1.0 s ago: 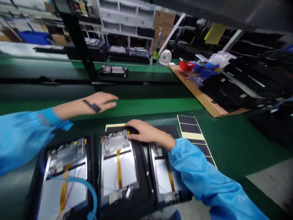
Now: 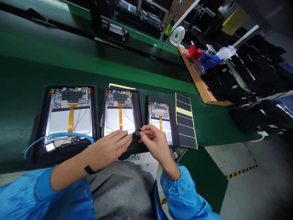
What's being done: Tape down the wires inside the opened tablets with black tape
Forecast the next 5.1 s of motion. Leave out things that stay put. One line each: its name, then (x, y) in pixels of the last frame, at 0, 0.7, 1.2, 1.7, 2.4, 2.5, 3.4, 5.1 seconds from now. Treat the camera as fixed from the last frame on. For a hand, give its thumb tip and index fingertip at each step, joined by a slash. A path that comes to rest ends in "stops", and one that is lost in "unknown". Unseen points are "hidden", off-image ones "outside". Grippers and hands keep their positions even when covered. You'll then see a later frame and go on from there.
strip of black tape: (90, 170) (83, 161) (82, 161) (83, 169) (97, 172) (96, 173) (95, 166) hidden
left hand: (124, 146)/(130, 140) (120, 140)/(128, 134) (120, 139)/(126, 133) (121, 140)/(125, 132) (127, 140)/(128, 134) (126, 139)/(128, 134) (125, 137)/(128, 135) unknown
right hand: (139, 133)/(139, 131) (135, 132)/(134, 135) (134, 134)/(134, 138) (133, 133)/(133, 139) (132, 139)/(128, 131) (131, 138)/(128, 131) (131, 137)/(129, 131) (113, 153)/(112, 158)

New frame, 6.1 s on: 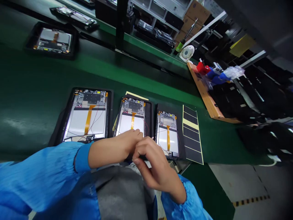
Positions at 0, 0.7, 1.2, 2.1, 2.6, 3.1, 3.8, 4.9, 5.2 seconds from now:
opened tablet on black foam tray: (133, 119) (136, 120) (133, 117) (134, 116) (135, 116) (137, 115) (138, 114) (136, 114) (133, 113)
left hand: (141, 145)/(139, 144) (134, 146)/(137, 143) (135, 140)/(134, 143) (137, 138)/(133, 142) (136, 141)/(135, 142) (133, 145)/(137, 143) (129, 143)/(133, 142) (134, 146)/(137, 145) (134, 146)/(137, 146)
right hand: (137, 159)/(134, 165) (145, 139)/(142, 143) (141, 139)/(142, 142) (148, 143)/(147, 148) (148, 140)/(147, 145) (146, 154)/(145, 154) (137, 161)/(137, 152) (144, 138)/(143, 143) (142, 138)/(143, 143)

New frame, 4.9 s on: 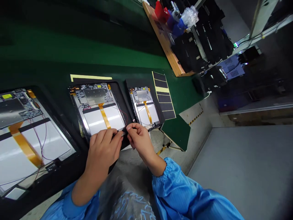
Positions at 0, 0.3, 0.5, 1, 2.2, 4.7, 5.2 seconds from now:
strip of black tape: hidden hidden hidden hidden (112, 166) (122, 154) (115, 158)
left hand: (119, 136)/(122, 133) (119, 137)/(122, 134) (118, 137)/(122, 134) (120, 136)/(123, 130) (121, 148)/(127, 143) (132, 143)/(131, 146) (136, 142)/(130, 148)
right hand: (126, 125)/(127, 129) (125, 125)/(127, 128) (124, 127)/(127, 127) (123, 126)/(127, 127) (119, 169)/(118, 175) (135, 152)/(130, 157) (159, 141)/(155, 144)

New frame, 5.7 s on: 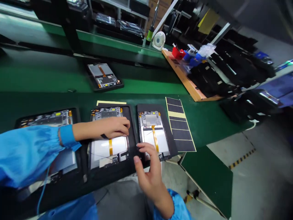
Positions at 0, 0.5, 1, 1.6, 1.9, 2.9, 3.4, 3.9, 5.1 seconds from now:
strip of black tape: (104, 136) (108, 128) (101, 136) (102, 136) (103, 137) (106, 120) (107, 120) stops
left hand: (128, 134)/(127, 138) (125, 123)/(124, 127) (121, 129)/(123, 136) (122, 131)/(119, 137) (121, 132)/(118, 137) (121, 121)/(121, 125) stops
right hand: (139, 158)/(139, 152) (123, 164)/(122, 150) (119, 164)/(119, 149) (120, 164)/(119, 149) (121, 165)/(120, 150) (123, 129)/(126, 127) (122, 129)/(125, 127) (123, 127)/(123, 126) (124, 127)/(123, 127)

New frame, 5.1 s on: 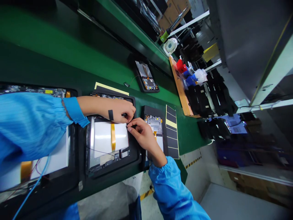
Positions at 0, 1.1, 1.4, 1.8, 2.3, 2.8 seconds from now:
strip of black tape: (111, 115) (111, 115) (111, 115) (111, 115) (102, 116) (95, 100)
left hand: (126, 120)/(125, 124) (126, 120)/(124, 124) (126, 120)/(125, 124) (126, 120)/(125, 124) (124, 114)/(125, 113) (122, 108)/(109, 102)
right hand: (128, 128)/(127, 128) (129, 126)/(127, 128) (128, 126)/(127, 125) (127, 141)/(124, 135) (126, 144)/(126, 132) (122, 151)/(128, 133)

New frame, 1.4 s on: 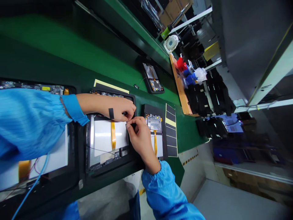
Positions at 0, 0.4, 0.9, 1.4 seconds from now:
strip of black tape: (111, 113) (111, 113) (102, 114) (94, 98)
left hand: (126, 119)/(125, 123) (126, 119)/(125, 123) (124, 113)/(125, 111) (123, 106)/(109, 100)
right hand: (128, 124)/(127, 123) (127, 140)/(124, 134) (126, 143)/(126, 131) (122, 149)/(127, 132)

